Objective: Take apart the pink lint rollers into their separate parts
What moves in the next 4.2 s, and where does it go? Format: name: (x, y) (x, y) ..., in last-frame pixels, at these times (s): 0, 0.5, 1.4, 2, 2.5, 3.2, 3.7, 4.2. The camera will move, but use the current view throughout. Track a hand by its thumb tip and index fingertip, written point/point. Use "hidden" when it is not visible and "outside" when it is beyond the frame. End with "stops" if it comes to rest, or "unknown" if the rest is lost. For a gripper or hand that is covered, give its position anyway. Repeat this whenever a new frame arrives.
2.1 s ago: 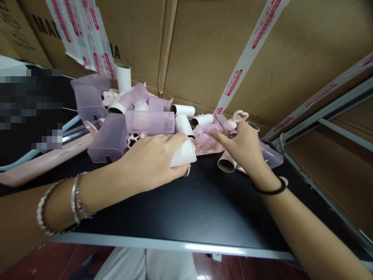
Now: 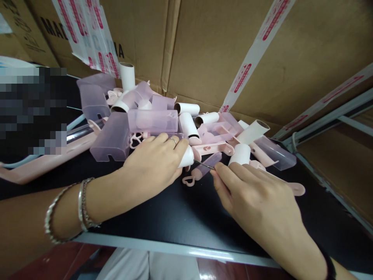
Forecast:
white lint roll: (185, 157) (186, 156) (189, 181) (182, 179) stops
purple roller handle with pink heart loop: (205, 166) (205, 166) (205, 166) (234, 166) (296, 130) (284, 131) (310, 131) (318, 126)
small metal scissors: (208, 166) (208, 167) (222, 146) (244, 164) (311, 144) (305, 139) (327, 141) (364, 138)
pink roller head frame: (195, 156) (195, 156) (159, 154) hidden hidden (190, 161) stops
empty pink roller head frame: (210, 149) (210, 149) (210, 149) (210, 149) (224, 142) (216, 126) (221, 127) (220, 126)
left hand: (176, 161)/(181, 149) (175, 160)/(181, 148) (186, 193)/(200, 163) (199, 147)/(196, 145) (201, 144)/(207, 138) (235, 126)/(230, 130) (244, 150)/(246, 130) (245, 149)/(248, 126)
right hand: (220, 174)/(224, 184) (218, 174)/(219, 178) (225, 148)/(215, 137) (223, 167)/(217, 159) (287, 128)/(279, 129) (280, 123)/(278, 133) (300, 123)/(291, 134) (289, 135)/(298, 112)

